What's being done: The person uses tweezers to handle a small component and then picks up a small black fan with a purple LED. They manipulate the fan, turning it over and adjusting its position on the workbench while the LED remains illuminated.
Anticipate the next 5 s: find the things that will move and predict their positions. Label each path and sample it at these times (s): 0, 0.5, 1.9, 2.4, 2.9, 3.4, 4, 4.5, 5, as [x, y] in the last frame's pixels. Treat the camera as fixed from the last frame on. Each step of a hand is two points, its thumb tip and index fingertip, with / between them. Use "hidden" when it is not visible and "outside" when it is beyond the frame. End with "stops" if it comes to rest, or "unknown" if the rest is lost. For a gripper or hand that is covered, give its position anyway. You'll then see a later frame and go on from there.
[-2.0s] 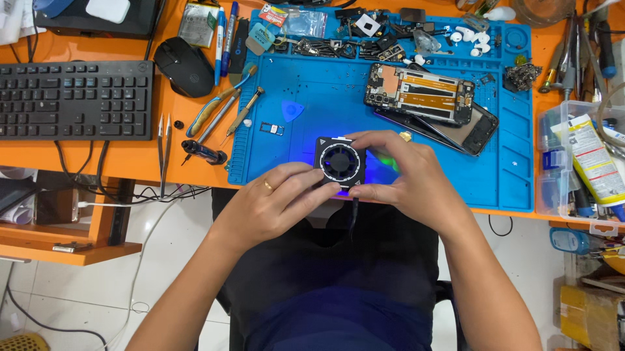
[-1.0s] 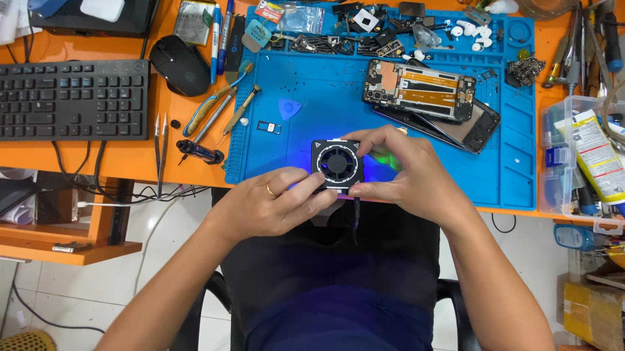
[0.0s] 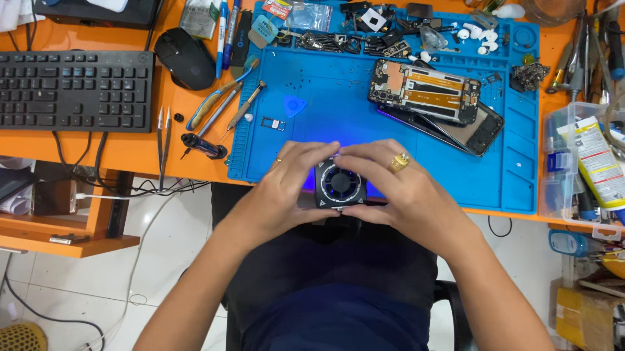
small black fan with purple LED: [340, 182] [340, 187] [344, 202] [355, 276] [355, 313] [362, 313] [350, 298] [354, 302] [351, 304]
left hand: [343, 214]/[335, 149] [337, 216]/[330, 159] [332, 232]/[313, 200] [330, 287]/[335, 258] [329, 326]/[336, 305] [332, 314]/[331, 316] [336, 303]/[333, 305] [340, 306]/[335, 307] [356, 318]/[340, 293]
right hand: [342, 212]/[340, 160] [342, 210]/[333, 162] [333, 227]/[368, 196] [369, 284]/[378, 248] [363, 329]/[373, 297] [362, 334]/[386, 306] [346, 306]/[352, 280] [347, 308]/[354, 284] [347, 326]/[357, 286]

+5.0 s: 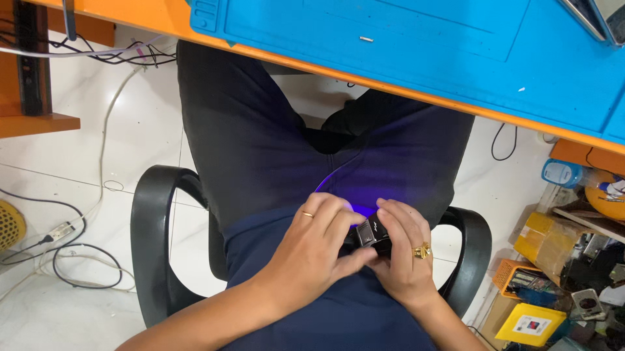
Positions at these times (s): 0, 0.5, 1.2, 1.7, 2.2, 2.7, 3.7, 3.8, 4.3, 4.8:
small black fan with purple LED: [371, 234] [372, 231] [372, 156] [478, 63] [479, 55] [476, 46] [459, 46] stops
dark tweezers with white tips: [69, 18] [69, 18] [69, 18] [69, 18] outside outside outside outside outside [302, 42]
left hand: [376, 251]/[361, 220] [360, 235]/[351, 239] [337, 149]/[336, 163] [304, 13]/[318, 5] outside outside outside outside outside [314, 20]/outside
right hand: [364, 258]/[381, 213] [348, 245]/[378, 211] [362, 157]/[352, 111] [442, 108]/outside [452, 105]/outside [444, 84]/outside [427, 87]/outside [426, 89]/outside [425, 91]/outside [423, 88]/outside

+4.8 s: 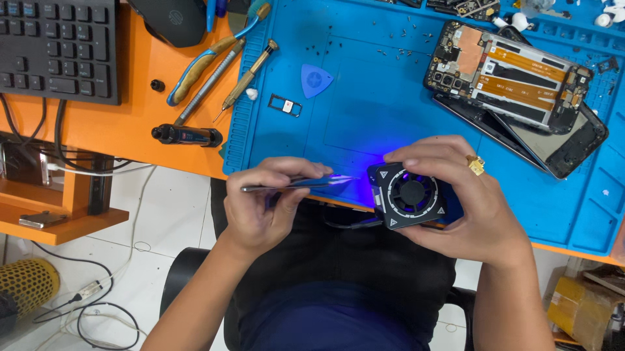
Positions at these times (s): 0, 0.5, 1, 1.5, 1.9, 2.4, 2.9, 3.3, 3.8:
small black fan with purple LED: [409, 194] [408, 190] [409, 188] [412, 189] [408, 187] [406, 187] [378, 177] stops
dark tweezers with white tips: [298, 184] [274, 173] [278, 255] [291, 198] [316, 194] [313, 195] [292, 194] [293, 195] [286, 193]
tiny metal component: [355, 177] [355, 187] [356, 196] [352, 173] [361, 180] [360, 180] [344, 177] stops
left hand: [301, 192]/[281, 183] [271, 178]/[244, 167] [279, 274]/[253, 271] [300, 205]/[283, 202] [328, 202]/[307, 193] [324, 203]/[305, 196] [300, 199]/[282, 196] [301, 200]/[288, 197] [295, 199]/[281, 190]
right hand: [388, 222]/[406, 167] [390, 220]/[409, 163] [388, 219]/[408, 160] [387, 215]/[411, 162] [389, 212]/[414, 162] [388, 215]/[411, 160] [350, 226]/[365, 173] [326, 230]/[353, 169] [326, 229]/[348, 166]

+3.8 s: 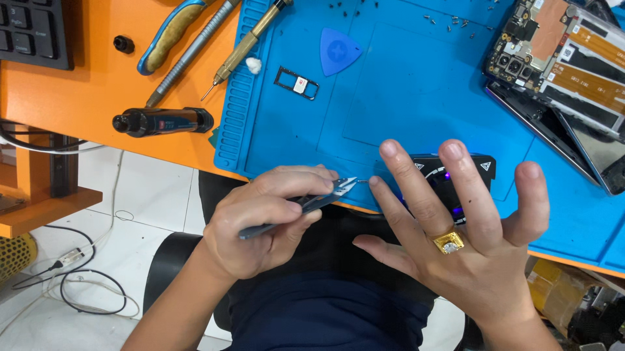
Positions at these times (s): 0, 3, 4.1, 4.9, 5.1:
dark tweezers with white tips: [301, 207] [223, 191] [228, 255] [235, 243] [237, 242]
left hand: [312, 216]/[298, 211] [214, 193]/[225, 176] [220, 256]/[243, 233] [241, 245]/[242, 229] [244, 244]/[244, 229]
right hand: [342, 243]/[373, 169] outside [416, 217]/[459, 187] [417, 224]/[459, 192] [415, 223]/[458, 191]

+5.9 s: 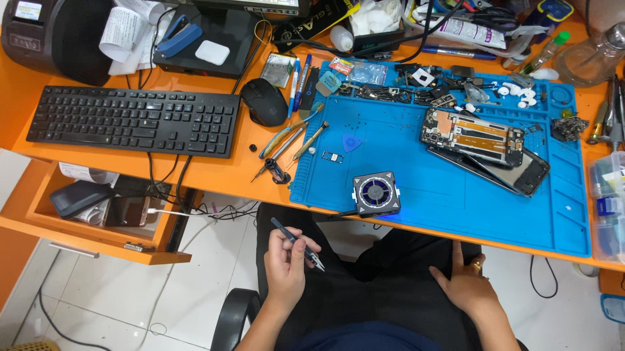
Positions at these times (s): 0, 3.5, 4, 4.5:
dark tweezers with white tips: [298, 244] hidden hidden [284, 232]
right hand: [431, 266]/[458, 240] [425, 258]/[452, 228] stops

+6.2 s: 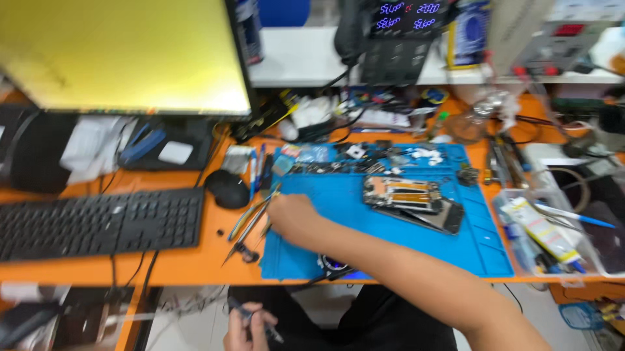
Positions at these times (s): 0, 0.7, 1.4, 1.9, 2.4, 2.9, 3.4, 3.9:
dark tweezers with white tips: [255, 320] [304, 345] outside outside outside outside outside outside
small white cotton wad: hidden [344, 310] [357, 333] [353, 343] [350, 349] outside [342, 350] [338, 345]
left hand: [254, 311]/[261, 311] [251, 342]/[281, 346] outside outside outside outside outside outside
right hand: [283, 217]/[283, 224] [350, 321]/[351, 319] [362, 343]/[361, 314] [361, 346]/[357, 320] outside/[352, 321] outside/[355, 339] [370, 324]/[372, 295] [340, 349]/[340, 327]

